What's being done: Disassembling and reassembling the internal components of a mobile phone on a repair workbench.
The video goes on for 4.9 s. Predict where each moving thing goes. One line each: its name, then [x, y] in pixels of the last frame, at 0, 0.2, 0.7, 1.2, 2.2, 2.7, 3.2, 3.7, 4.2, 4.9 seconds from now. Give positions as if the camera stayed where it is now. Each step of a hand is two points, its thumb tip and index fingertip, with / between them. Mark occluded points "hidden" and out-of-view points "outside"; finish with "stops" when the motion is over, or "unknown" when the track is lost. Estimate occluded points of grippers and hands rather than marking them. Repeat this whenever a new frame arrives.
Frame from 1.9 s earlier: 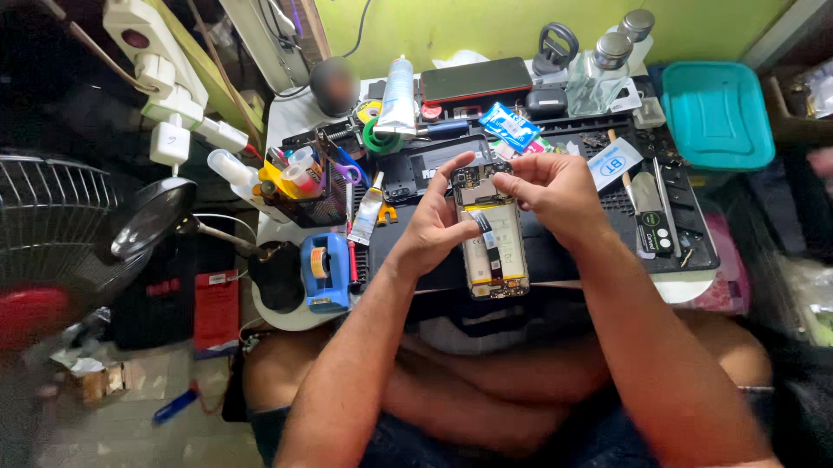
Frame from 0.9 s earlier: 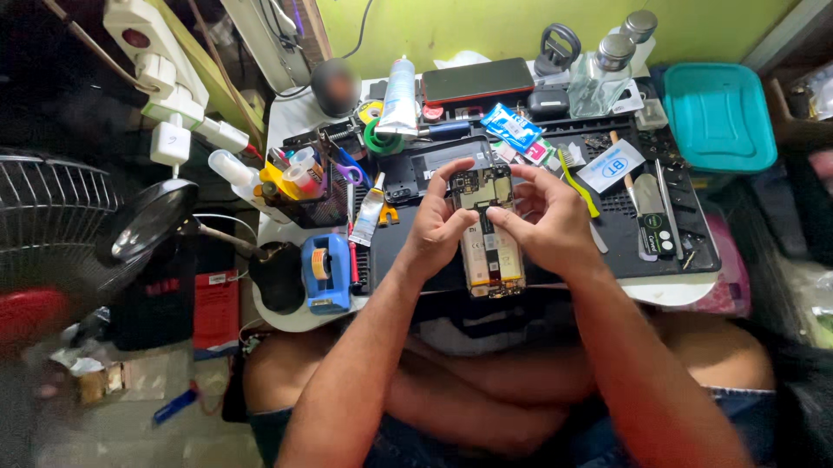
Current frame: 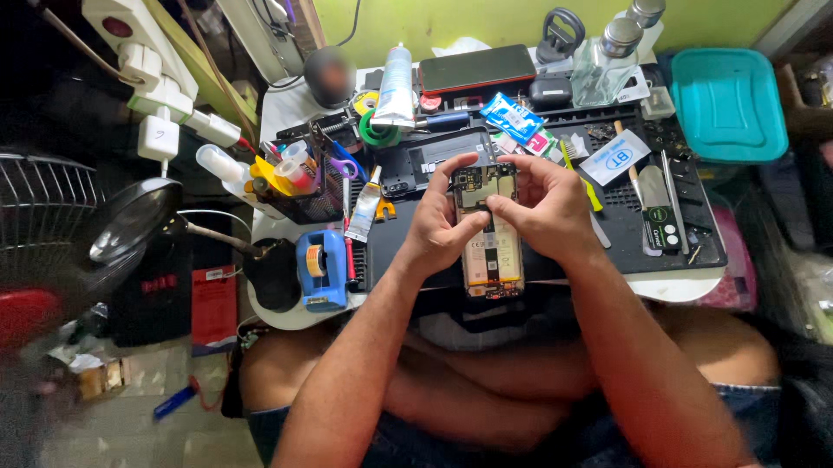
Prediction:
left hand: [487, 216]/[473, 158] [486, 213]/[474, 154] [486, 213]/[475, 154] [487, 213]/[475, 154] [487, 210]/[475, 152] [489, 211]/[475, 151] [469, 207]/[471, 161] [464, 208]/[467, 166] stops
right hand: [490, 200]/[499, 164] [483, 199]/[492, 163] [492, 201]/[501, 165] [494, 201]/[503, 162] [486, 201]/[497, 161] [485, 202]/[496, 163] [478, 204]/[489, 166] [476, 203]/[479, 166] [472, 203]/[478, 163] [470, 196]/[477, 162]

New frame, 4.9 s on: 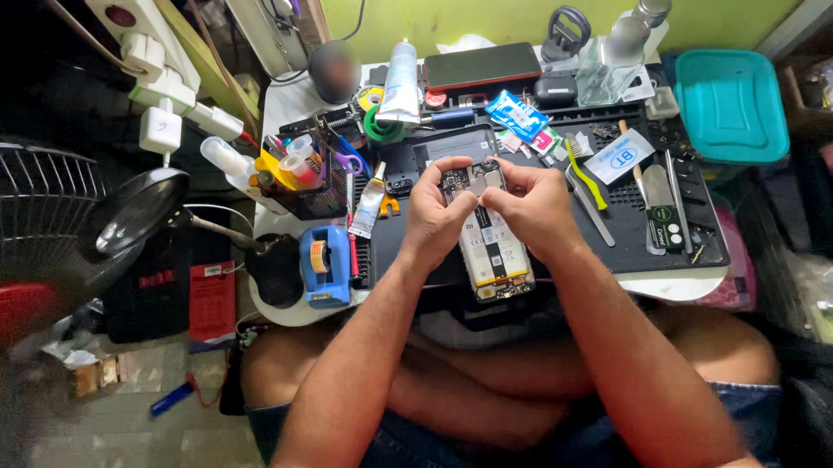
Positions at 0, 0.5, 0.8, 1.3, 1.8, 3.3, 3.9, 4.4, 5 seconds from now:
opened phone with exposed battery: [488, 231] [488, 232] [488, 230] [486, 232] [486, 233] [447, 194] [480, 238] [488, 254] [486, 260]
small black speaker module: hidden hidden hidden hidden hidden hidden hidden [508, 163] [522, 137]
left hand: [469, 206]/[471, 164] [468, 205]/[472, 166] [468, 205]/[472, 163] [471, 204]/[475, 159] [482, 203]/[476, 158] [432, 178]/[433, 150] [447, 177]/[472, 158] [460, 182]/[493, 198] [477, 194]/[492, 201]
right hand: [477, 193]/[484, 159] [475, 192]/[482, 161] [491, 192]/[485, 156] [498, 197]/[497, 163] [487, 201]/[490, 164] [583, 150]/[579, 136] [561, 156]/[563, 137] [517, 181]/[512, 155] [535, 146]/[537, 123]

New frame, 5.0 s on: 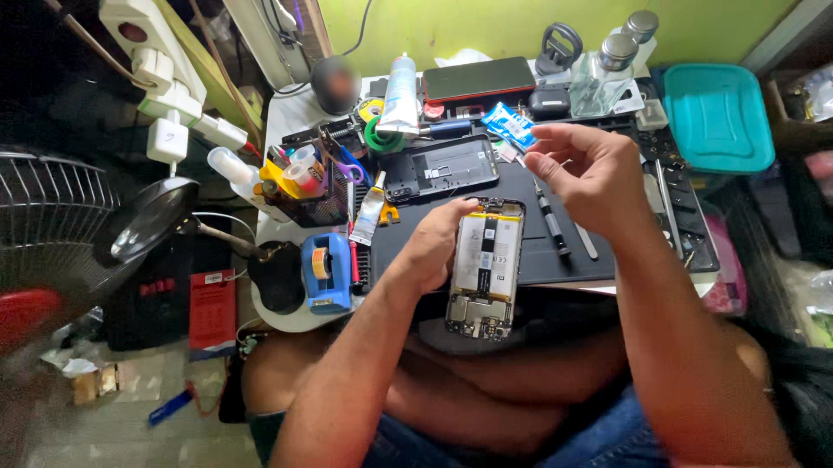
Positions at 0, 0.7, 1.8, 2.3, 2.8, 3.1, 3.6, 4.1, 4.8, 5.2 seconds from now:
opened phone with exposed battery: [484, 266] [477, 266] [473, 269] [476, 269] [489, 268] [494, 269] [484, 272] [452, 298] [454, 311] [457, 312]
small black speaker module: [518, 148] [523, 155] [533, 172] [527, 189] [516, 189] [498, 194] [515, 166] [551, 210] [536, 208] [538, 210]
left hand: [475, 203]/[489, 209] [476, 203]/[490, 200] [482, 211]/[493, 210] [479, 206]/[498, 213] [469, 201]/[497, 215] [467, 199]/[498, 211] [472, 218]/[493, 220] [473, 265]/[526, 254] [481, 278]/[531, 249] [475, 276]/[521, 251]
right hand: [530, 157]/[532, 135] [535, 163]/[538, 146] [543, 160]/[531, 156] [540, 181]/[526, 169] [529, 190]/[513, 173] [515, 193]/[499, 174] [536, 174]/[522, 155] [564, 224]/[524, 226] [512, 262]/[503, 261] [514, 256]/[504, 265]

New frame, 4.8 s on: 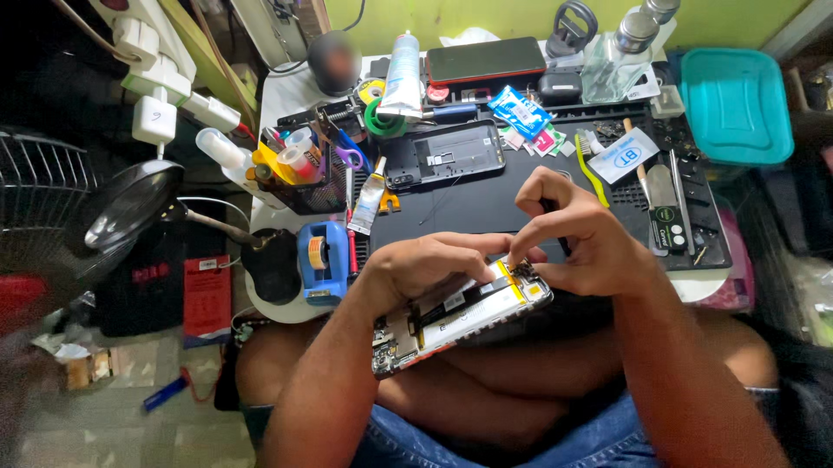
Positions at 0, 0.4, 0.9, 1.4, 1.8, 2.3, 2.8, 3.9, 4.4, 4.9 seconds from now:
opened phone with exposed battery: [458, 312] [462, 312] [464, 296] [486, 269] [497, 264] [499, 262] [500, 265] [498, 275] [504, 274] [505, 269]
small black speaker module: [549, 205] [552, 207] [559, 206] [542, 188] [501, 192] [499, 199] [496, 203] [503, 213] [510, 216] [514, 216]
left hand: [487, 277]/[540, 247] [481, 274]/[530, 249] [474, 251]/[520, 221] [481, 225]/[495, 190] [477, 223]/[495, 186] [471, 229]/[492, 187] [475, 219]/[495, 191] [482, 208]/[499, 199] [493, 212]/[510, 199] [490, 214]/[512, 201]
right hand: [521, 262]/[513, 261] [523, 255]/[513, 266] [549, 236]/[530, 196] [560, 193]/[554, 175] [519, 206]/[522, 196] [523, 210]/[520, 211] [520, 215]/[518, 215] [524, 210]/[524, 183] [530, 213]/[524, 215] [537, 226]/[530, 212]

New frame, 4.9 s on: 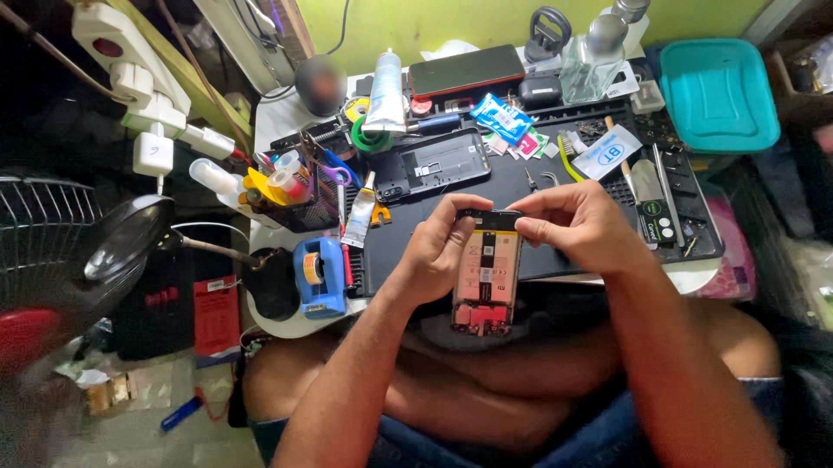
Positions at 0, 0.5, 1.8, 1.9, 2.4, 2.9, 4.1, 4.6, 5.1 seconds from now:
opened phone with exposed battery: [487, 272] [489, 274] [458, 295] [460, 297] [457, 300] [457, 303] [454, 295] [458, 266] [466, 262]
small black speaker module: [492, 220] [490, 214] [498, 248] [499, 249] [497, 256] [501, 261] [500, 256] [476, 208] [478, 209]
left hand: [467, 220]/[488, 205] [470, 214]/[489, 197] [478, 253]/[486, 203] [481, 257]/[488, 206] [481, 262]/[488, 212] [482, 267]/[489, 217] [474, 253]/[483, 208] [458, 210]/[472, 187] [458, 204]/[476, 193]
right hand: [516, 228]/[509, 215] [509, 230]/[504, 196] [496, 255]/[491, 237] [500, 258]/[492, 240] [503, 271]/[479, 246] [505, 283]/[482, 254] [496, 268]/[485, 245] [494, 220]/[485, 221] [496, 215]/[492, 218]

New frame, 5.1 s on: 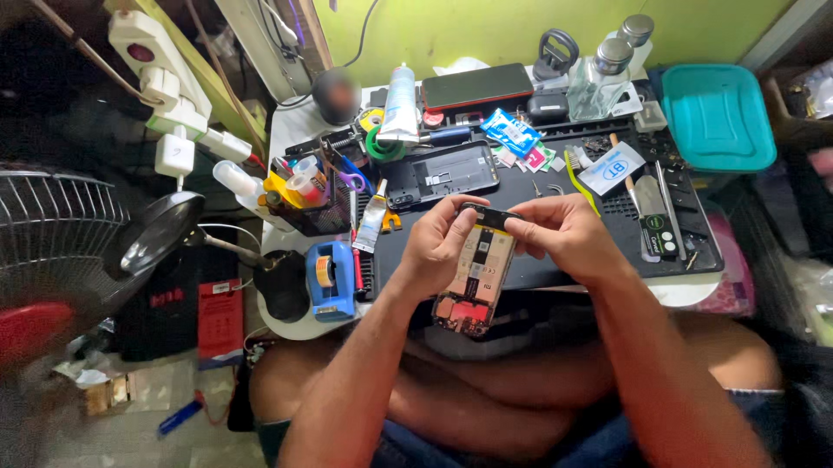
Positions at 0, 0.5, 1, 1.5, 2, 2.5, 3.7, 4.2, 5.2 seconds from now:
opened phone with exposed battery: [478, 268] [483, 261] [484, 259] [495, 251] [494, 227] [471, 214] [491, 287] [497, 317] [493, 324]
small black speaker module: [491, 217] [494, 216] [492, 215] [499, 221] [495, 227] [469, 193] [495, 226] [511, 254] [515, 263]
left hand: [472, 212]/[489, 202] [477, 208]/[493, 200] [476, 210]/[486, 203] [489, 222]/[495, 210] [483, 225]/[484, 208] [443, 194]/[444, 179] [473, 224]/[476, 219] [484, 252]/[487, 224] [486, 258]/[499, 233]
right hand: [508, 224]/[503, 226] [513, 210]/[505, 221] [505, 217]/[499, 207] [502, 217]/[505, 208] [510, 222]/[513, 214] [479, 257]/[491, 201] [507, 212]/[497, 213] [496, 244]/[490, 247] [496, 253]/[489, 252]

